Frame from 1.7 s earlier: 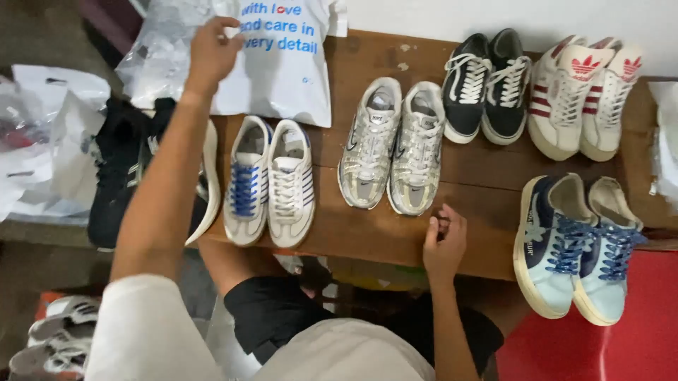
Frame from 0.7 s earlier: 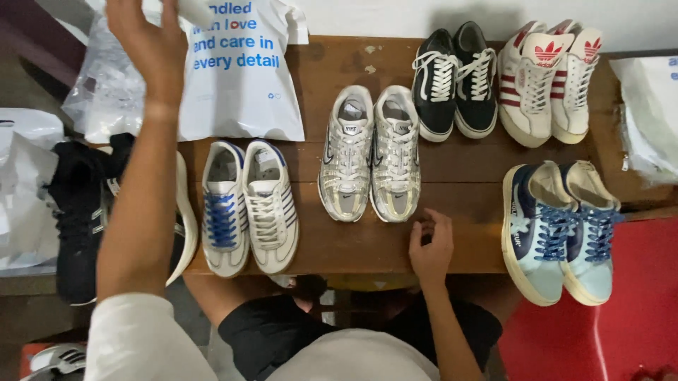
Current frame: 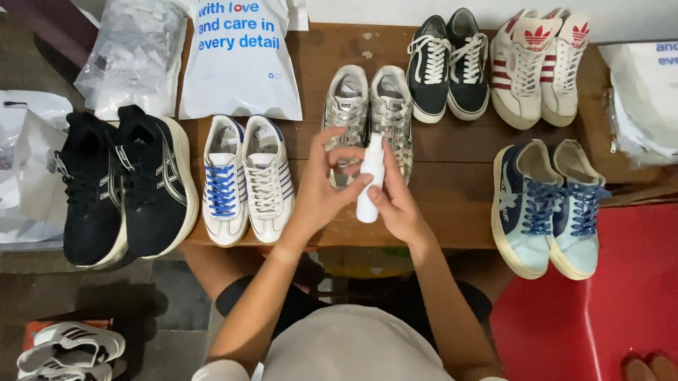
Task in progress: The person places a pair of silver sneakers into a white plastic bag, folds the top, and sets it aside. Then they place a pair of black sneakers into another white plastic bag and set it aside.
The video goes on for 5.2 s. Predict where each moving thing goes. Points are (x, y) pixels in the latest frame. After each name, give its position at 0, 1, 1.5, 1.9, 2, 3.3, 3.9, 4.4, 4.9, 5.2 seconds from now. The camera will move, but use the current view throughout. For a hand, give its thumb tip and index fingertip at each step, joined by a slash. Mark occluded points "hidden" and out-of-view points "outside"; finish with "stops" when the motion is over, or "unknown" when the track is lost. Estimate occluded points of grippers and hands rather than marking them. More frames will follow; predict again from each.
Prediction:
small white spray bottle: (371, 180) (536, 146) (541, 151) (566, 134) (555, 119) (368, 182) (294, 46) (305, 12) (299, 10) (302, 19)
left hand: (373, 181)/(347, 131) (336, 192)/(321, 169) (340, 189)/(325, 165) (338, 191)/(323, 166) (338, 191)/(323, 167) (370, 209)/(350, 169) (312, 75)/(295, 49) (296, 34)/(287, 0) (295, 33)/(294, 21) (306, 49)/(299, 43)
right hand: (376, 189)/(383, 141) (632, 146)/(629, 137) (644, 146)/(627, 120) (650, 129)/(643, 118) (621, 113)/(633, 99) (358, 197)/(364, 141) (427, 169)/(446, 151) (421, 176)/(443, 161) stops

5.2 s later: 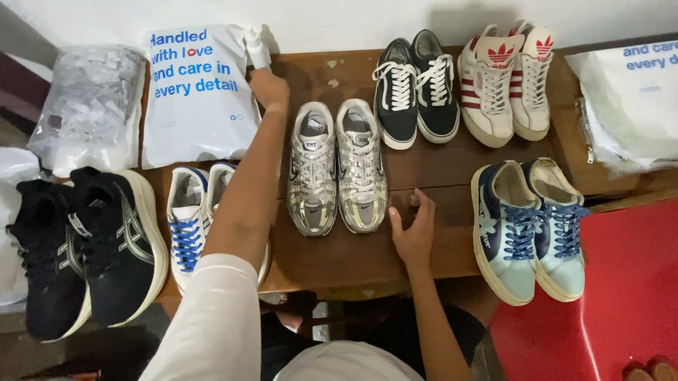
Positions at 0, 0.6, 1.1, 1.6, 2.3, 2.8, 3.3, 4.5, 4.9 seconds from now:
clear plastic bag of small packets: (90, 108) (90, 108) (90, 108) (90, 108) (90, 108) (90, 108) (90, 108) (76, 125) (80, 129)
left hand: (271, 81)/(263, 76) (404, 109)/(367, 132) (404, 114)/(365, 128) (399, 139)/(367, 124) (348, 200)/(300, 158) (339, 211)/(296, 172) (167, 127)/(178, 112) (124, 115)/(123, 108) (138, 125)/(132, 124)
right hand: (394, 209)/(415, 191) (395, 208)/(419, 190) (396, 209)/(421, 188) (395, 210)/(418, 188) (368, 235)/(397, 189) (363, 247)/(377, 206) (381, 239)/(393, 208) (382, 231)/(394, 207) (382, 231)/(394, 207)

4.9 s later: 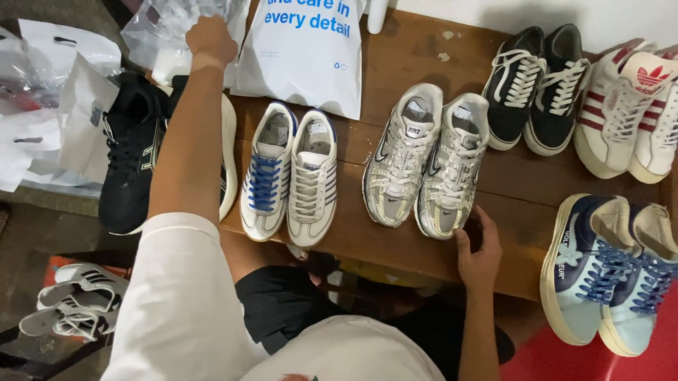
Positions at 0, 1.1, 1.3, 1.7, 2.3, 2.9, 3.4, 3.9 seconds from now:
clear plastic bag of small packets: (175, 34) (170, 36) (158, 36) (156, 37) (150, 38) (151, 41) (155, 39) (153, 36)
left hand: (228, 46)/(223, 43) (232, 53)/(224, 44) (211, 36)/(213, 39) (224, 41)/(211, 42) (211, 35)/(219, 32) (230, 63)/(222, 45) (202, 50)/(207, 52) (223, 47)/(208, 40)

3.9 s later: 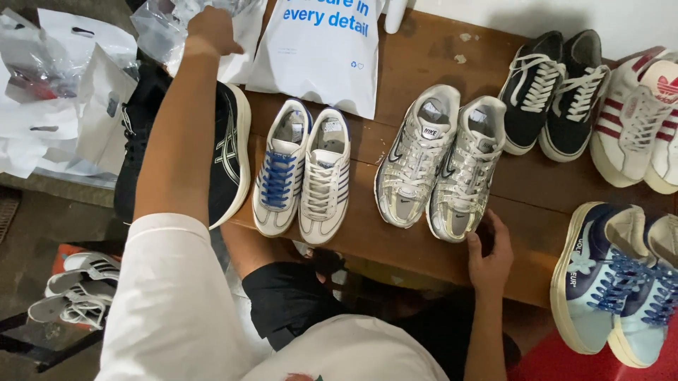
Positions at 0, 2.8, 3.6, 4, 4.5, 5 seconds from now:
white plastic bag with blue lettering: hidden (342, 57) (364, 140) (359, 138) (358, 143) (368, 153)
clear plastic bag of small packets: (169, 30) (245, 61) stops
left hand: (237, 42)/(223, 35) (359, 51)/(365, 55) (427, 215)/(437, 190) (410, 215)/(428, 196) (391, 206)/(404, 197) (410, 230)/(430, 224)
right hand: (473, 232)/(488, 212) (473, 232)/(489, 210) (411, 244)/(431, 211) (409, 241)/(425, 224) (414, 252)/(423, 230) (464, 202)/(465, 213)

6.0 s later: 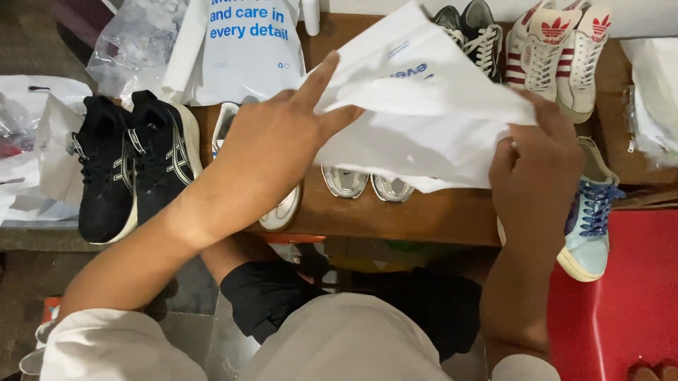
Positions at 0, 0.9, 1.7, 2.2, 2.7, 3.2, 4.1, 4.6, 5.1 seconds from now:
white plastic bag with blue lettering: (413, 106) (388, 18) (393, 39) (394, 112) (476, 169) (459, 288) (364, 273) (373, 248) (373, 245)
left hand: (273, 133)/(353, 107) (326, 51)/(340, 26) (329, 87)/(336, 70) (399, 230)/(388, 202) (434, 171)/(465, 160) (422, 197)/(403, 200) (334, 193)/(328, 192) (332, 175)/(324, 160) (340, 168)/(318, 172)
right hand: (516, 135)/(514, 153) (426, 58)/(438, 37) (457, 62)/(452, 68) (402, 184)/(399, 176) (523, 237)/(526, 207) unknown

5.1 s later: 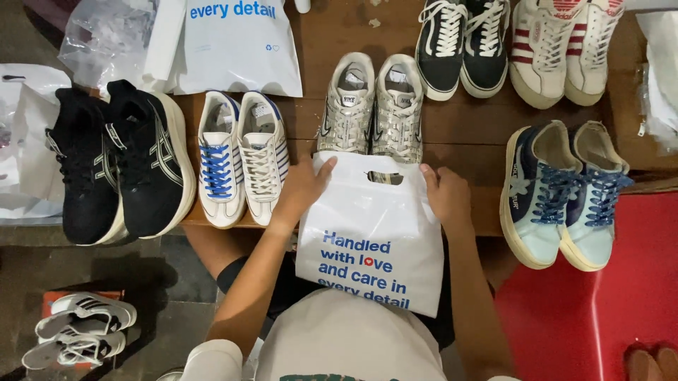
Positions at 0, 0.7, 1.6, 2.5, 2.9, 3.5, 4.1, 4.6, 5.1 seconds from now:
silver Nike sneaker: (347, 111) (347, 111) (347, 111) (347, 111) (356, 119) (357, 120) (356, 122) (358, 126) (352, 124)
silver Nike sneaker: (398, 113) (398, 113) (398, 113) (398, 113) (407, 118) (409, 120) (408, 122) stops
white plastic bag with blue lettering: (371, 238) (371, 199) (365, 192) (374, 195) (382, 199) (378, 201) (375, 201) (373, 209) (377, 207)
left hand: (335, 159)/(312, 163) (325, 154)/(319, 156) (323, 122)/(314, 121) (332, 118)/(328, 120) (339, 136)/(327, 134) (324, 150)/(325, 153) (315, 137)/(325, 136) (311, 133)/(326, 126) (319, 155)/(322, 145)
right hand: (421, 164)/(433, 175) (434, 168)/(432, 164) (428, 151)/(425, 146) (435, 143)/(432, 150) (436, 147)/(435, 150) (442, 146)/(440, 154) (441, 141)/(432, 144) (451, 143)/(433, 157) (441, 161)/(433, 153)

